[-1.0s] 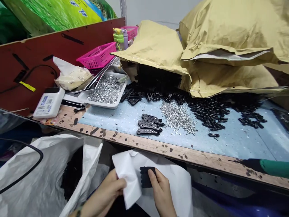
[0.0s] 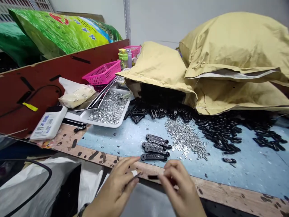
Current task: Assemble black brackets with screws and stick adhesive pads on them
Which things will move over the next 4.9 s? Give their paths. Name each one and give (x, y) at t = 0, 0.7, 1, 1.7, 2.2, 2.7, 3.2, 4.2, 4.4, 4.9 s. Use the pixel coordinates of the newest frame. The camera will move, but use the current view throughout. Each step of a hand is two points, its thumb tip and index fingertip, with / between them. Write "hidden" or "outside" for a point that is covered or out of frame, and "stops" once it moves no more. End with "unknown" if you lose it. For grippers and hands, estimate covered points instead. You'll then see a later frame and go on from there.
small strip of black adhesive pads: (133, 179) (139, 175) (138, 174) (140, 170) (140, 175) (139, 180) (139, 180) (130, 153) (143, 162) (138, 170)
black plastic bracket: (154, 157) (150, 157) (150, 156) (153, 159) (152, 165) stops
black plastic bracket: (157, 151) (157, 151) (157, 151) (153, 152) (153, 153) (152, 159) (152, 160) (155, 161) stops
black plastic bracket: (156, 146) (156, 146) (156, 146) (149, 147) (152, 143) (152, 143) (152, 143) (152, 143) (153, 147) (151, 149)
left hand: (136, 179)/(146, 173) (133, 169)/(146, 161) (133, 169)/(146, 161) (137, 167)/(149, 157) (135, 154)/(144, 141) (138, 172)/(149, 162) (137, 173)/(150, 162) (137, 156)/(143, 140) (137, 162)/(148, 152) (137, 165)/(148, 155)
right hand: (160, 171)/(161, 180) (154, 150)/(156, 160) (154, 150)/(157, 160) (156, 140)/(153, 131) (162, 156)/(160, 154) (156, 154)/(157, 158) (155, 154)/(155, 159) (160, 158)/(160, 163) (161, 150)/(163, 159) (157, 149)/(157, 160)

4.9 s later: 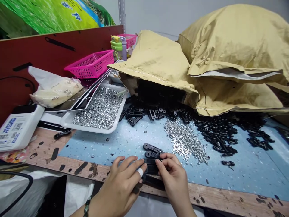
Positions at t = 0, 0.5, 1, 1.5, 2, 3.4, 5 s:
small strip of black adhesive pads: (137, 187) (139, 183) (140, 180) (142, 177) (145, 177) hidden hidden
black plastic bracket: (154, 182) (154, 182) (154, 182) (154, 182) (154, 182) (154, 182) (165, 189)
black plastic bracket: (153, 171) (153, 171) (153, 171) (153, 171) (153, 171) (153, 171) (163, 184)
black plastic bracket: (152, 161) (154, 161) (155, 161) (157, 161) (157, 161) (152, 159) (171, 184)
black plastic bracket: (154, 149) (154, 149) (154, 149) (154, 149) (154, 149) (151, 149) (165, 175)
left hand: (135, 179)/(148, 167) (138, 176)/(152, 167) (138, 165)/(153, 148) (139, 169)/(154, 156) (142, 171)/(155, 156) (141, 158)/(150, 149) (165, 173)/(173, 180)
right hand: (158, 159)/(158, 171) (154, 167)/(153, 160) (157, 166)/(154, 171) (163, 152)/(165, 162) (162, 152)/(165, 161) (157, 145)/(154, 147) (192, 176)/(178, 153)

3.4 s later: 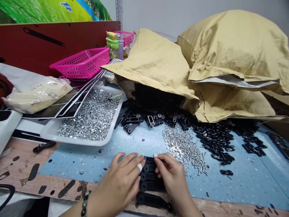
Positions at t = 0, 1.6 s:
black plastic bracket: (154, 201) outside
black plastic bracket: (153, 186) (164, 209)
black plastic bracket: (151, 176) outside
black plastic bracket: (150, 163) (163, 196)
left hand: (138, 174)/(149, 163) (168, 199)/(175, 203)
right hand: (156, 158)/(153, 159) (200, 205)/(182, 172)

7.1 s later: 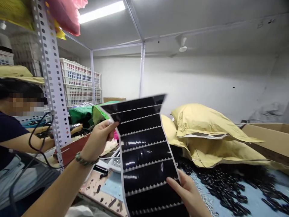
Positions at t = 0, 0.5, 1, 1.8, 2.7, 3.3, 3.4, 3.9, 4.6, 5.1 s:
large sheet of black adhesive pads: (147, 160) outside outside outside outside outside stops
right hand: (168, 177)/(162, 171) outside outside outside outside outside outside (183, 210)/outside (168, 204)/(174, 215) (170, 210)/(176, 216)

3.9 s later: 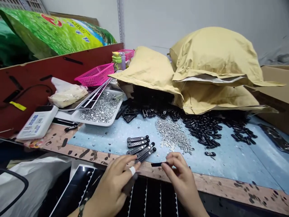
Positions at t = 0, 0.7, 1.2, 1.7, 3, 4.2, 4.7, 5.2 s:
small strip of black adhesive pads: (130, 183) (133, 184) (137, 179) (130, 177) (129, 169) (123, 171) (123, 169) (122, 167)
black plastic bracket: (146, 156) (144, 159) (146, 160) (143, 161) (145, 165) stops
black plastic bracket: (144, 151) (144, 151) (144, 151) (137, 151) (139, 156) (140, 160) (144, 157) (144, 157)
black plastic bracket: (138, 144) (138, 144) (138, 144) (136, 146) (132, 143) (132, 143) (132, 143) (135, 149)
left hand: (131, 177)/(144, 164) (128, 178)/(140, 164) (133, 175)/(143, 162) (128, 170)/(140, 158) (128, 168)/(138, 160) (122, 166)/(132, 154) (115, 159)/(128, 145) (124, 159)/(133, 148)
right hand: (161, 163)/(163, 171) (146, 154)/(150, 162) (147, 156)/(153, 161) (144, 144)/(138, 134) (139, 157)/(135, 149) (136, 148)/(143, 152) (140, 143)/(142, 150) (138, 143)/(140, 148)

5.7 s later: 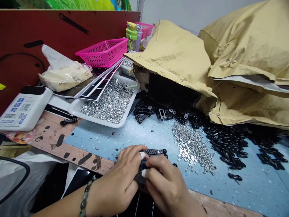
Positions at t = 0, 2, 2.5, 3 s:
black plastic bracket: hidden (138, 147) (138, 147) (143, 149)

